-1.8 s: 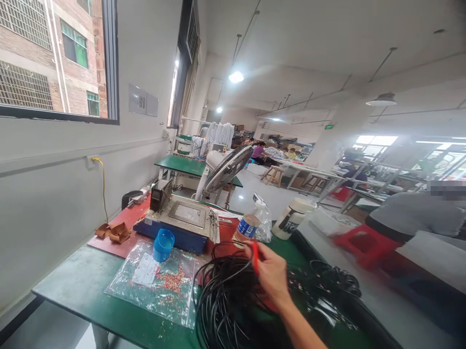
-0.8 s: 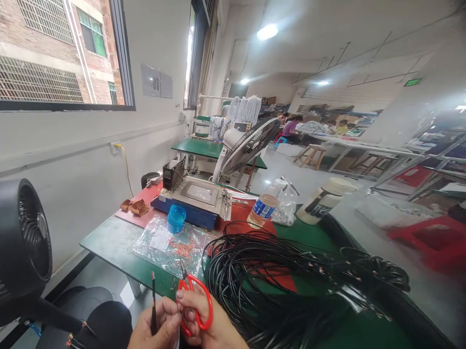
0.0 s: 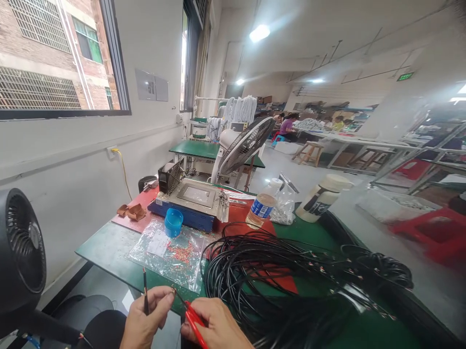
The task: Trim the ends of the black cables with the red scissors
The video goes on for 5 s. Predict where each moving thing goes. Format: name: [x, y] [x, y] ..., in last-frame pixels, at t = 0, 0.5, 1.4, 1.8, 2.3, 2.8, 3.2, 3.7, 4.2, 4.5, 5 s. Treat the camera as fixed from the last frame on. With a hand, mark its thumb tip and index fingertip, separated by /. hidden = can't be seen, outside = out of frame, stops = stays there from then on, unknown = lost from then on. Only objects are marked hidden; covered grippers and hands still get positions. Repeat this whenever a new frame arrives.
red-handled scissors: [192, 318] [203, 293] [188, 306] [186, 308] [182, 310] [185, 311] [186, 310] [187, 308] [186, 310] [186, 311] [188, 321]
left hand: [172, 292]/[172, 293] [172, 290]/[177, 292] [167, 300]/[166, 321] [167, 298]/[169, 319] [165, 299]/[166, 318] [165, 298]/[167, 323] [166, 300]/[169, 319] [165, 298]/[167, 320] [165, 298]/[165, 325] [166, 298]/[164, 324] [167, 305]/[167, 327]
right hand: [182, 328]/[200, 333] [189, 284]/[189, 304] [173, 291]/[179, 315] [175, 286]/[175, 317] [164, 307]/[185, 321] [172, 303]/[173, 325] [169, 300]/[176, 320] [175, 293]/[175, 321] [175, 293]/[176, 322] [175, 293]/[177, 326] [171, 307]/[178, 332]

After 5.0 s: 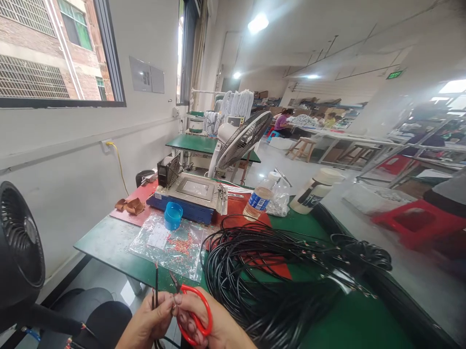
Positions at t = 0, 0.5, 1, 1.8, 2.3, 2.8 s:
red-handled scissors: [191, 308] [193, 308] [193, 307] [193, 307] [194, 305] [193, 298]
left hand: [171, 295]/[171, 315] [174, 296]/[178, 315] [173, 292]/[174, 315] [176, 291]/[178, 312] [176, 293]/[180, 307] [170, 289]/[172, 286]
right hand: [175, 296]/[182, 319] [178, 291]/[181, 315] [180, 290]/[181, 317] [182, 290]/[181, 316] [181, 289]/[182, 313] [178, 291]/[179, 306]

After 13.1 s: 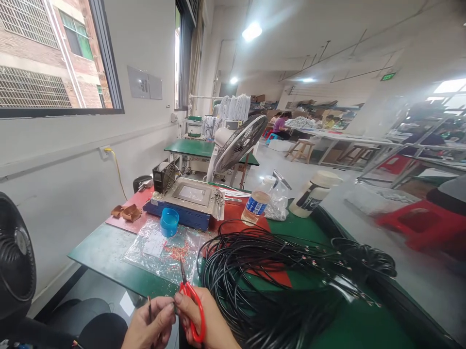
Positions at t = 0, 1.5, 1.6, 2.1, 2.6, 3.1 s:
left hand: [172, 303]/[174, 312] [173, 301]/[176, 314] [173, 301]/[177, 310] [173, 302]/[179, 305] [170, 302]/[172, 300] [171, 305]/[173, 303]
right hand: [178, 293]/[179, 312] [184, 294]/[181, 321] [185, 292]/[183, 317] [184, 294]/[180, 317] [178, 303]/[179, 319] [179, 300]/[180, 320]

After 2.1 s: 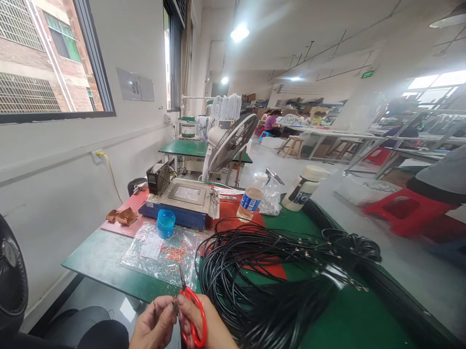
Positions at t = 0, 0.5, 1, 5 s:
red-handled scissors: [190, 306] [189, 309] [188, 310] [196, 187]
right hand: [182, 294]/[179, 318] [175, 304]/[178, 319] [177, 300]/[179, 321] [194, 185]/[194, 188]

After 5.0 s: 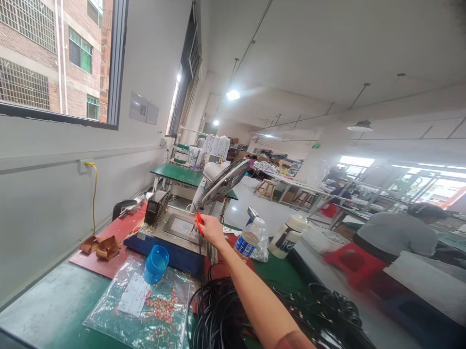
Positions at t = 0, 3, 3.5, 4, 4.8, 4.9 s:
red-handled scissors: [199, 223] [177, 268] [294, 305] outside outside outside
black cable: [200, 257] [166, 316] outside outside outside outside
right hand: [197, 221]/[196, 224] [173, 261]/[171, 263] [294, 302]/[293, 308] outside outside outside

